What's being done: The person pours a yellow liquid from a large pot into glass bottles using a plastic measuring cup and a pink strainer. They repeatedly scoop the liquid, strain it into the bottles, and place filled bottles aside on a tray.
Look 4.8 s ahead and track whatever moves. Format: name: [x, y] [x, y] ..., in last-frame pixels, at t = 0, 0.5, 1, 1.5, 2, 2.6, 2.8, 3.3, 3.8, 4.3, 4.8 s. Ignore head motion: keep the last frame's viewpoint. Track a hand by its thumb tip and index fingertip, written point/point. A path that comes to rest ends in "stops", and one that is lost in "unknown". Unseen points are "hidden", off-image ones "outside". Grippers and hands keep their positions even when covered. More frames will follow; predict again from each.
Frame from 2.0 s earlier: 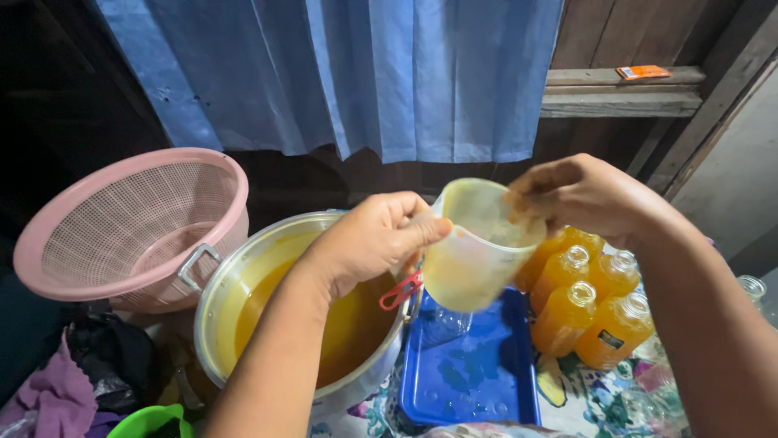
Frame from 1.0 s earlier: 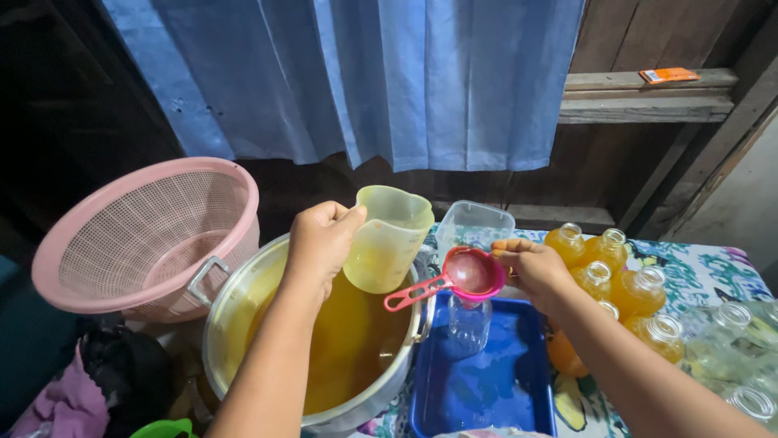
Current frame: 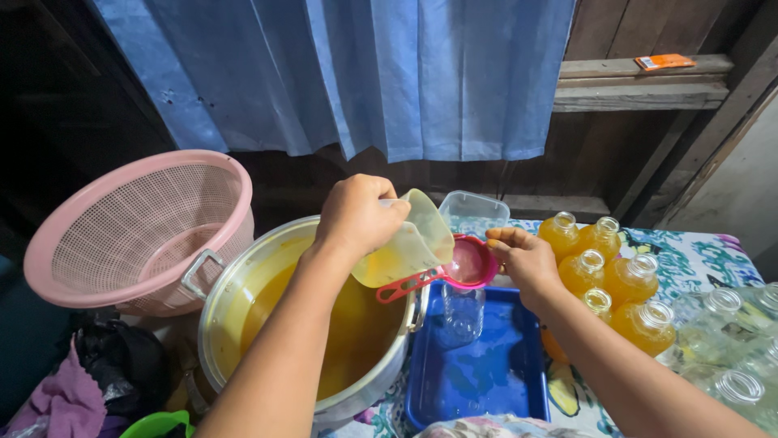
translucent plastic measuring cup: [404, 242] [422, 243] [429, 248] [427, 238] [421, 232] [384, 208] [337, 224] [291, 274] [296, 292] [323, 307] [331, 301]
left hand: [402, 205]/[394, 208] [424, 207]/[423, 209] [441, 207]/[442, 205] [458, 219]/[459, 211] [461, 214]/[462, 209] [362, 176]/[356, 191] [311, 198]/[306, 216] [309, 282]/[311, 285] [319, 306]/[321, 307] [334, 302]/[326, 308] [308, 282]/[305, 295]

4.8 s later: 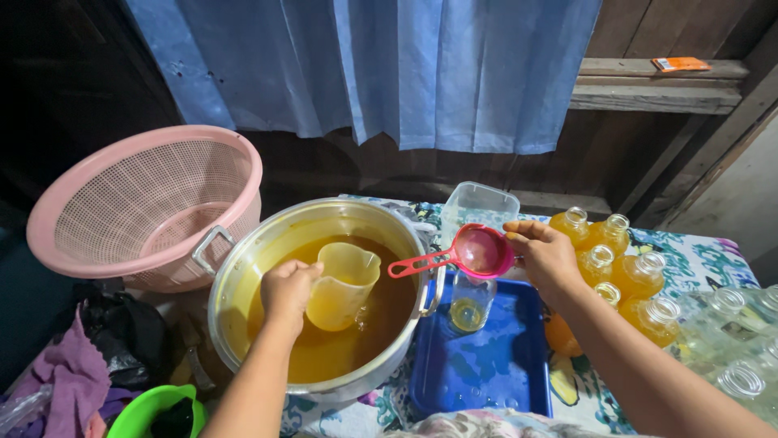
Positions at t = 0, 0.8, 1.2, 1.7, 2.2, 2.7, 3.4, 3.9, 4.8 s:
translucent plastic measuring cup: [342, 286] [388, 217] [412, 215] [430, 220] [459, 189] [466, 200] [435, 209] [424, 206] [449, 183]
left hand: [320, 266]/[316, 278] [369, 182]/[362, 195] [405, 178]/[392, 187] [427, 183]/[412, 190] [453, 145]/[436, 160] [454, 157]/[439, 171] [426, 168]/[410, 180] [417, 167]/[402, 178] [444, 139]/[428, 149]
right hand: [512, 236]/[506, 229] [508, 237]/[502, 232] [508, 236]/[501, 231] [497, 245]/[501, 233] [505, 240]/[508, 232] [503, 249]/[507, 241] [503, 247]/[504, 241] [498, 248]/[503, 239] [501, 242]/[506, 232]

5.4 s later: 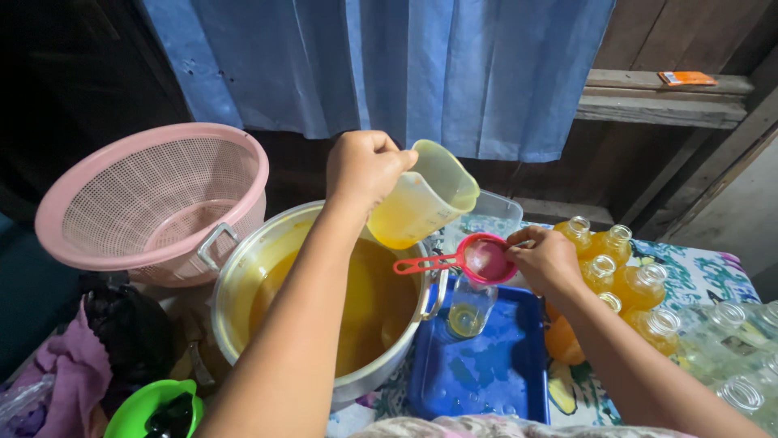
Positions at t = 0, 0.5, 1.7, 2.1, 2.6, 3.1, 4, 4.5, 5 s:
translucent plastic measuring cup: [422, 196] [416, 223] [425, 231] [428, 233] [432, 234] [432, 233] [432, 235] stops
left hand: [414, 156]/[400, 168] [414, 187]/[400, 194] [437, 195]/[419, 199] [443, 195]/[426, 201] [442, 197]/[430, 203] [448, 195]/[431, 203] stops

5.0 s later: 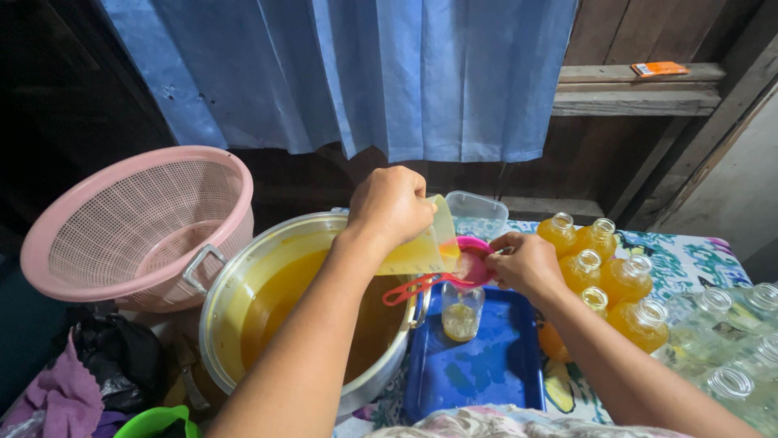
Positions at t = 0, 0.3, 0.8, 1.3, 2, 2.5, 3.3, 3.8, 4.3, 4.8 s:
translucent plastic measuring cup: [419, 242] [420, 244] [422, 244] [421, 244] [420, 242] [412, 236] [423, 230] [364, 244] [316, 276] [308, 285]
left hand: [426, 205]/[417, 209] [428, 208]/[419, 210] [429, 210]/[426, 214] [429, 210]/[432, 212] [439, 211]/[440, 212] [448, 215]/[452, 217] [452, 214]/[449, 217] [344, 217]/[336, 229] [314, 274]/[313, 268] [326, 309]/[335, 301]

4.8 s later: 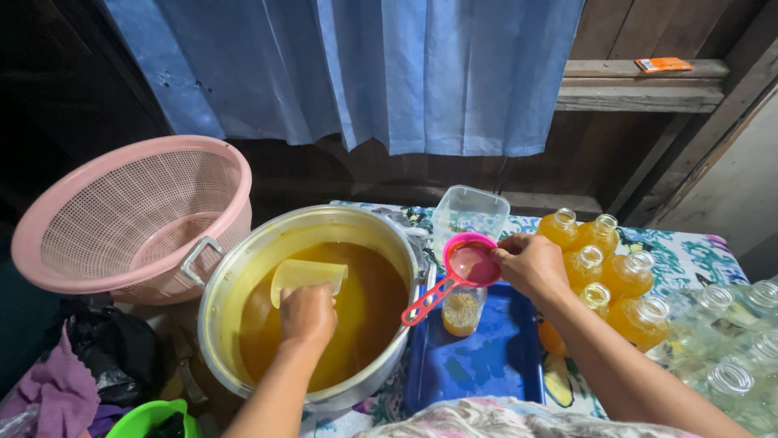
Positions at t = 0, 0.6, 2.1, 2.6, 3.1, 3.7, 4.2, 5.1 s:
translucent plastic measuring cup: [309, 281] [336, 300] [393, 244] [408, 245] [417, 248] stops
left hand: [326, 305]/[335, 297] [345, 302]/[344, 303] [371, 214]/[367, 220] [397, 207]/[396, 214] [408, 208]/[412, 209] [410, 212]/[414, 214] [411, 212]/[415, 213] [416, 207]/[418, 208]

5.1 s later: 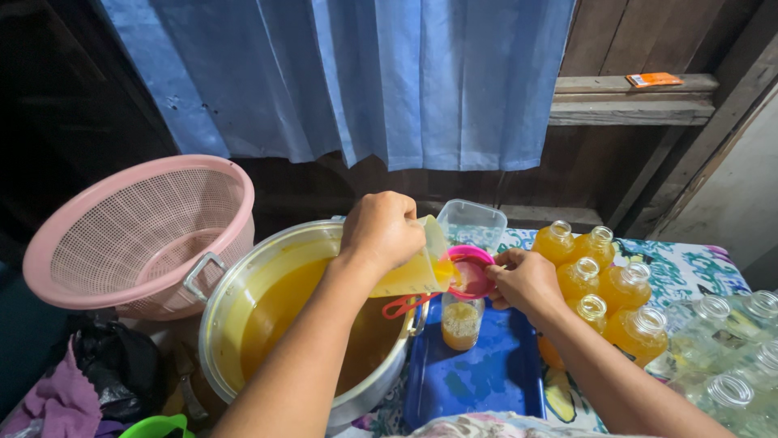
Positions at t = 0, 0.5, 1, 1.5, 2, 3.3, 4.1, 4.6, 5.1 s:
translucent plastic measuring cup: [413, 260] [413, 261] [417, 260] [417, 260] [417, 261] [411, 249] [411, 242] [380, 248] [313, 293]
left hand: [409, 224]/[411, 224] [412, 225]/[416, 225] [416, 225]/[418, 229] [420, 227]/[424, 228] [425, 224]/[433, 223] [444, 236]/[449, 233] [451, 239]/[456, 238] [359, 226]/[357, 237] [304, 292]/[305, 291]

